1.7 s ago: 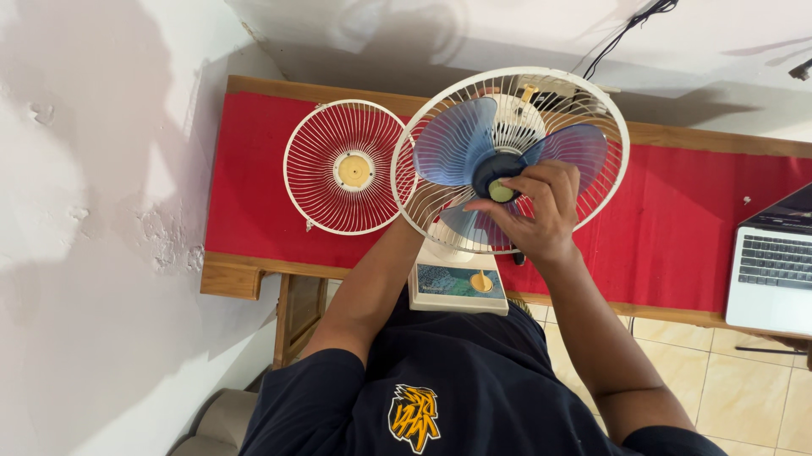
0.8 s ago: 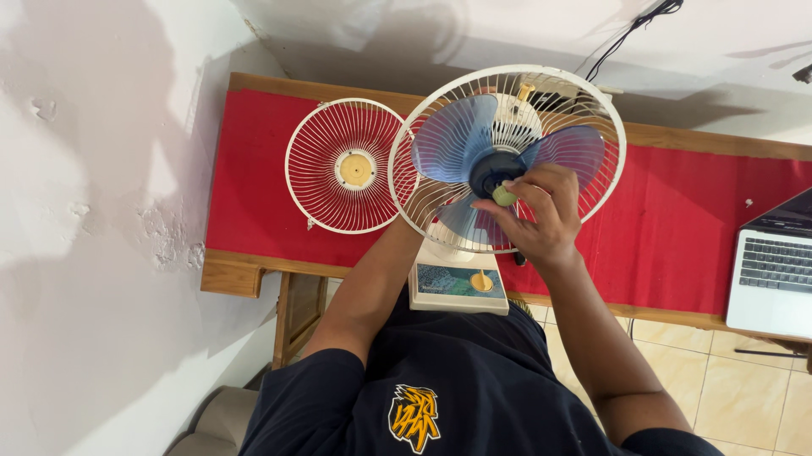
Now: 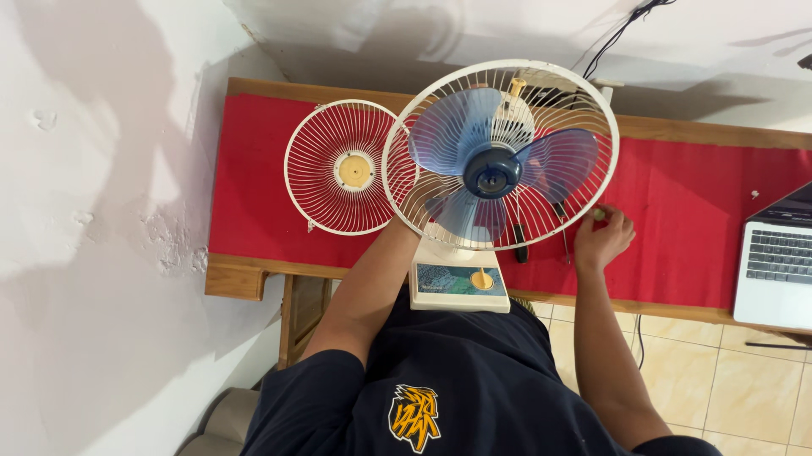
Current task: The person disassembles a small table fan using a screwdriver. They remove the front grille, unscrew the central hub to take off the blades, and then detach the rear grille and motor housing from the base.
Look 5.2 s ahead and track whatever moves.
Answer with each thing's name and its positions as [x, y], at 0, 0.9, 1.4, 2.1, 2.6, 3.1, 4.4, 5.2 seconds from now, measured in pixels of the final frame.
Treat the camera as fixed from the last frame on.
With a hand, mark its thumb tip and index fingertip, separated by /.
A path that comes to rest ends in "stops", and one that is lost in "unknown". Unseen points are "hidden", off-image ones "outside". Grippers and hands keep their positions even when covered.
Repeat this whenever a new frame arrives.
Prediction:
blue fan blades: [491, 172] [491, 172] [491, 172] [491, 172] [491, 172] [490, 168] [688, 176] [647, 205]
right hand: [592, 212]/[604, 207] [584, 151]/[579, 119] [576, 147]/[572, 112] [561, 154]/[579, 113] [501, 184]/[570, 125] [496, 185]/[501, 134] [649, 200]/[689, 190] [606, 213]/[666, 213]

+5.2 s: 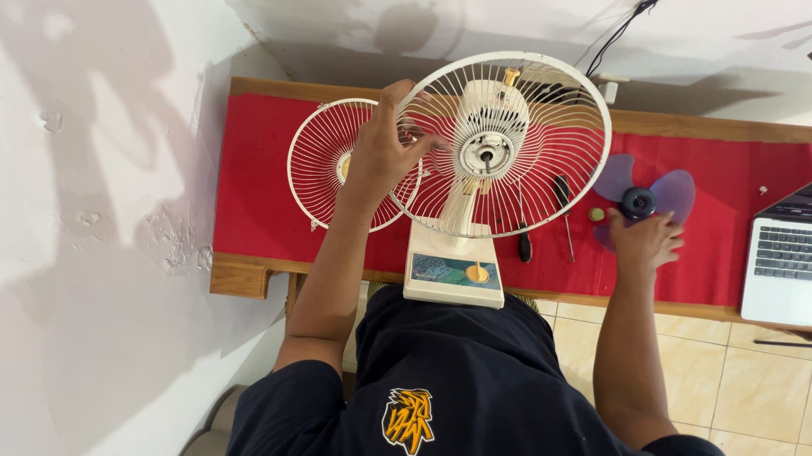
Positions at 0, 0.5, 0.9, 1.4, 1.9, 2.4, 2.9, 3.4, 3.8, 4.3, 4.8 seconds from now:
cream fan base and motor: [462, 218] [463, 217] [464, 215] [472, 205] stops
left hand: [448, 141]/[412, 87] [446, 138]/[413, 87] [449, 137]/[411, 82] [446, 132]/[405, 77] [451, 144]/[420, 88] [401, 135]/[391, 77] [442, 190]/[440, 172] [469, 212]/[468, 183] [485, 204]/[480, 166] [372, 176]/[382, 130] [376, 170]/[382, 116]
right hand: [612, 207]/[674, 207] [480, 253]/[489, 198] [446, 228]/[465, 179] [455, 216]/[472, 176] [448, 220]/[464, 173] [447, 224]/[462, 181] [450, 211]/[466, 173] [470, 206]/[480, 175] [606, 176]/[603, 134] [579, 161]/[591, 133] [579, 162]/[592, 134]

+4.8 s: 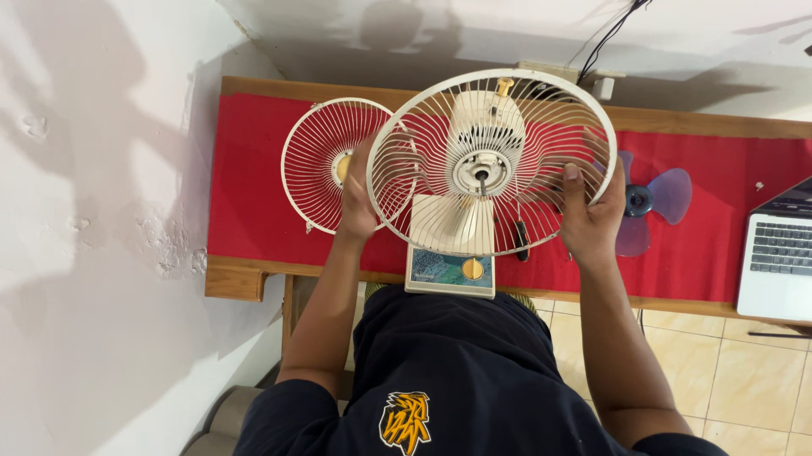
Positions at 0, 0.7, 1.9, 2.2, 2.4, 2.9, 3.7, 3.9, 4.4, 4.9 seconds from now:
black and orange screwdriver: [560, 205] [560, 205] [687, 109] [716, 171] [637, 110] [588, 93] [512, 82] [514, 100] [511, 247] [496, 264]
left hand: [368, 178]/[374, 121] [411, 103]/[446, 80] [416, 109]/[447, 80] [420, 113]/[450, 83] [423, 116]/[451, 84] [424, 122]/[451, 89] [435, 120]/[457, 86] [435, 122]/[455, 88] [437, 131]/[453, 97] [440, 134]/[452, 99]
right hand: [574, 168]/[587, 138] [577, 172]/[582, 156] [667, 158]/[699, 136] [688, 169]/[750, 126] [605, 124]/[660, 72] [555, 106]/[608, 72] [497, 106]/[533, 59] [496, 121]/[534, 80] [485, 226]/[518, 231] [478, 250]/[478, 254]

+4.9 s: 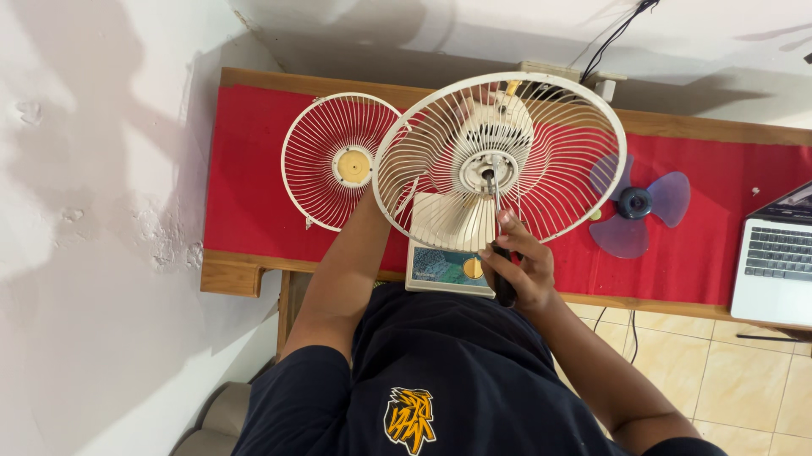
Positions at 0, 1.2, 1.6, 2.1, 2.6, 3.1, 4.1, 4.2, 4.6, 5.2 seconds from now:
white rear grille with open center: [491, 170] [491, 170] [492, 172] [484, 191] [538, 211] [601, 179] [559, 183] stops
black and orange screwdriver: [501, 260] [626, 203] [631, 204] [618, 233] [673, 240] [673, 227] [627, 227] [642, 222] [573, 204] [596, 176]
left hand: [451, 128]/[463, 94] [456, 132]/[463, 96] [461, 139]/[467, 101] [461, 124]/[483, 109] [464, 100]/[488, 103] [488, 155]/[493, 108] [502, 201]/[506, 130] [502, 201]/[507, 129] [500, 207]/[517, 150] [497, 199]/[513, 150]
right hand: [483, 246]/[485, 249] [594, 159]/[600, 147] [598, 157]/[598, 148] [589, 183]/[589, 179] [636, 196]/[639, 187] [648, 202]/[649, 193] [607, 212]/[623, 221] [616, 206]/[640, 203] [521, 212]/[560, 195] [560, 191]/[587, 172]

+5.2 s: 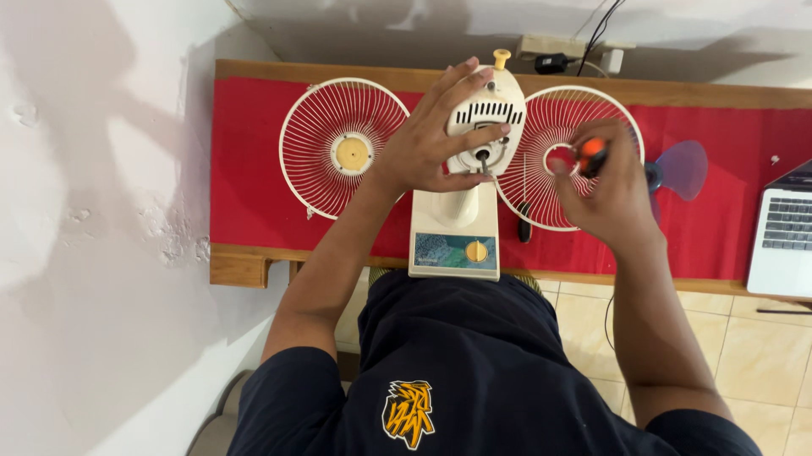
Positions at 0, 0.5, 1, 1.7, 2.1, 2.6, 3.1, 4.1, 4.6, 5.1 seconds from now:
black and orange screwdriver: hidden [557, 156] [512, 156] stops
black and orange screwdriver: [524, 214] [524, 214] [524, 214] [522, 249] [681, 218] [564, 173] [543, 160] [437, 156] [442, 165] [473, 169]
right hand: [558, 173]/[586, 151] [550, 171]/[559, 144] [521, 245]/[539, 245] [523, 267]/[532, 255] [679, 253]/[713, 223] [586, 204]/[637, 170] [566, 183]/[609, 164] [493, 218]/[518, 215] [498, 239]/[521, 243] [508, 234]/[525, 249]

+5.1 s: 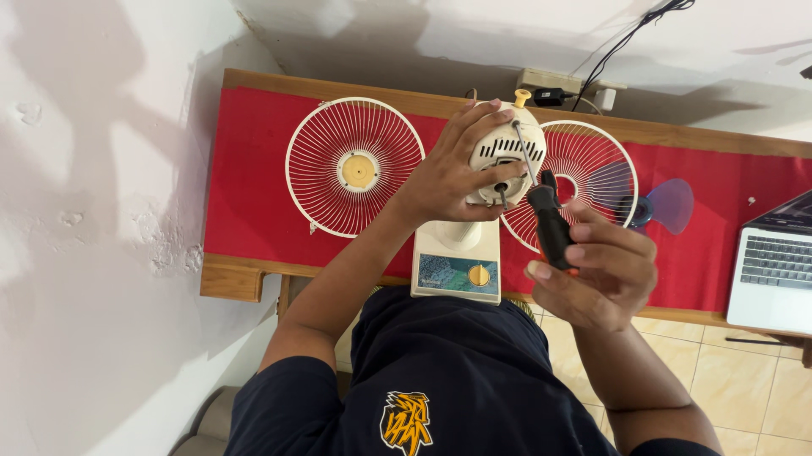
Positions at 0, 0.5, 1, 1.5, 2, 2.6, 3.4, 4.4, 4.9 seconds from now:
black and orange screwdriver: [544, 208] [536, 207] [540, 205] [544, 202] [548, 202] [552, 205] [549, 207] [559, 200] [558, 196]
right hand: [521, 258]/[538, 274] [509, 273]/[528, 279] [529, 265]/[539, 277] [535, 254]/[551, 270] [551, 242]/[553, 257] [530, 251]/[551, 269] [535, 250]/[555, 273] [564, 236]/[578, 251] [549, 242]/[585, 239]

